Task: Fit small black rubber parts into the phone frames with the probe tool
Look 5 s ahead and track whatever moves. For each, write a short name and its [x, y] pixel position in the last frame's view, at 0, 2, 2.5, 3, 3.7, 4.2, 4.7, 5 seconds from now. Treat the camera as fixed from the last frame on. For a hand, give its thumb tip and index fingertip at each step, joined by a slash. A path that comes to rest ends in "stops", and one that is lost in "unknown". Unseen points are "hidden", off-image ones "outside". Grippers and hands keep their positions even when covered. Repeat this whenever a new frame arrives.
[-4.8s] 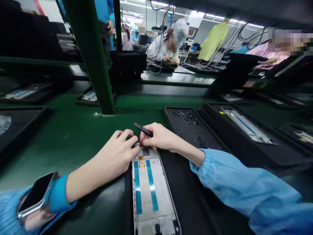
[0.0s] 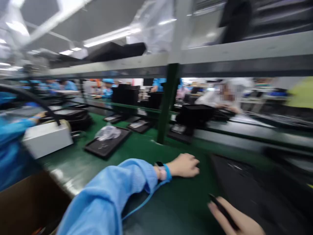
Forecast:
black probe tool: [224, 211] hidden hidden [150, 163] hidden hidden hidden [140, 165]
black tray with phone frame: [259, 144] [259, 144] [259, 144] [259, 144] hidden hidden hidden [141, 150]

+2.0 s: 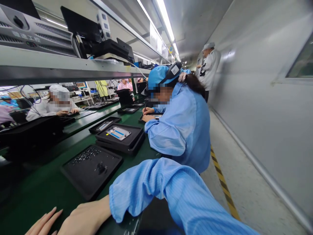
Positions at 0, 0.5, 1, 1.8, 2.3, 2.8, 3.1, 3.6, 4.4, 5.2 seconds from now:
black probe tool: hidden hidden outside hidden hidden hidden outside [54, 190] [76, 159] [74, 162]
black tray with phone frame: [105, 125] [105, 125] [105, 125] hidden hidden hidden outside outside outside outside

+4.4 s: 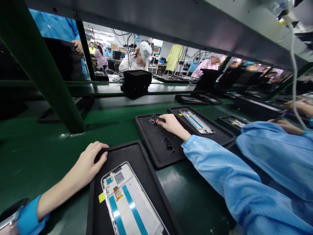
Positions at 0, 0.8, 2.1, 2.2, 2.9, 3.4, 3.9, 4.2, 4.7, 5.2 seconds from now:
black probe tool: [161, 119] [161, 121] [126, 136] [126, 136] [124, 143] [121, 160] [118, 166] [116, 175] [101, 184] [107, 153]
small black rubber part: hidden hidden [114, 151] [114, 151] [113, 152] [113, 173] hidden hidden hidden hidden
left hand: [108, 151]/[109, 150] [110, 151]/[111, 150] [112, 152]/[113, 154] [112, 152]/[113, 153] [109, 153]/[112, 155] [108, 176]/[111, 174] [107, 176]/[111, 175] [107, 177]/[111, 176] [103, 183]/[111, 174] [101, 181]/[107, 178]
right hand: [158, 122]/[157, 122] [158, 124]/[157, 124] [115, 153]/[115, 150] [115, 152]/[115, 150] [117, 150]/[117, 152] [121, 169]/[118, 172] [120, 171]/[119, 172] [121, 175]/[117, 174] [115, 175]/[112, 172] [110, 169]/[107, 167]

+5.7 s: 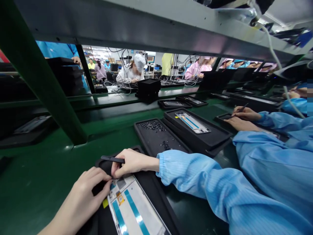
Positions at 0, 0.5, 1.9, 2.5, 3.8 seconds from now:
black probe tool: [113, 159] [110, 159] [117, 157] [120, 158] [124, 158]
left hand: [111, 181]/[112, 182] [110, 178]/[108, 181] [111, 187]/[113, 194] [112, 185]/[117, 187] [112, 182]/[114, 190]
right hand: [115, 177]/[114, 176] [114, 176]/[112, 173] [119, 179]/[118, 178] [122, 176]/[120, 178] [115, 170]/[119, 169]

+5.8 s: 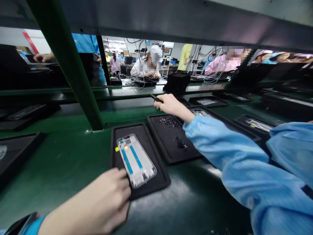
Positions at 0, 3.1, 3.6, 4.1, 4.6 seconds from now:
black tray with phone frame: [138, 160] [112, 111] stops
black tray with phone frame: hidden [118, 161] [118, 161] [118, 161] [137, 186]

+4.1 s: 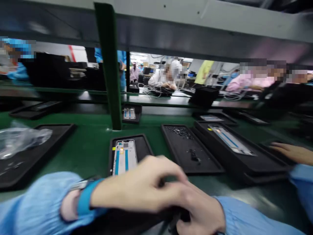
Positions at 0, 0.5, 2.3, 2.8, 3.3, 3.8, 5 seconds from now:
black probe tool: hidden [182, 125] hidden hidden [137, 137] [150, 140] [148, 149]
black tray with phone frame: [130, 160] [144, 190] hidden hidden [145, 189] stops
left hand: [172, 179]/[174, 177] [133, 147]/[133, 146] unknown
right hand: [177, 223]/[173, 215] [178, 130]/[178, 132] unknown

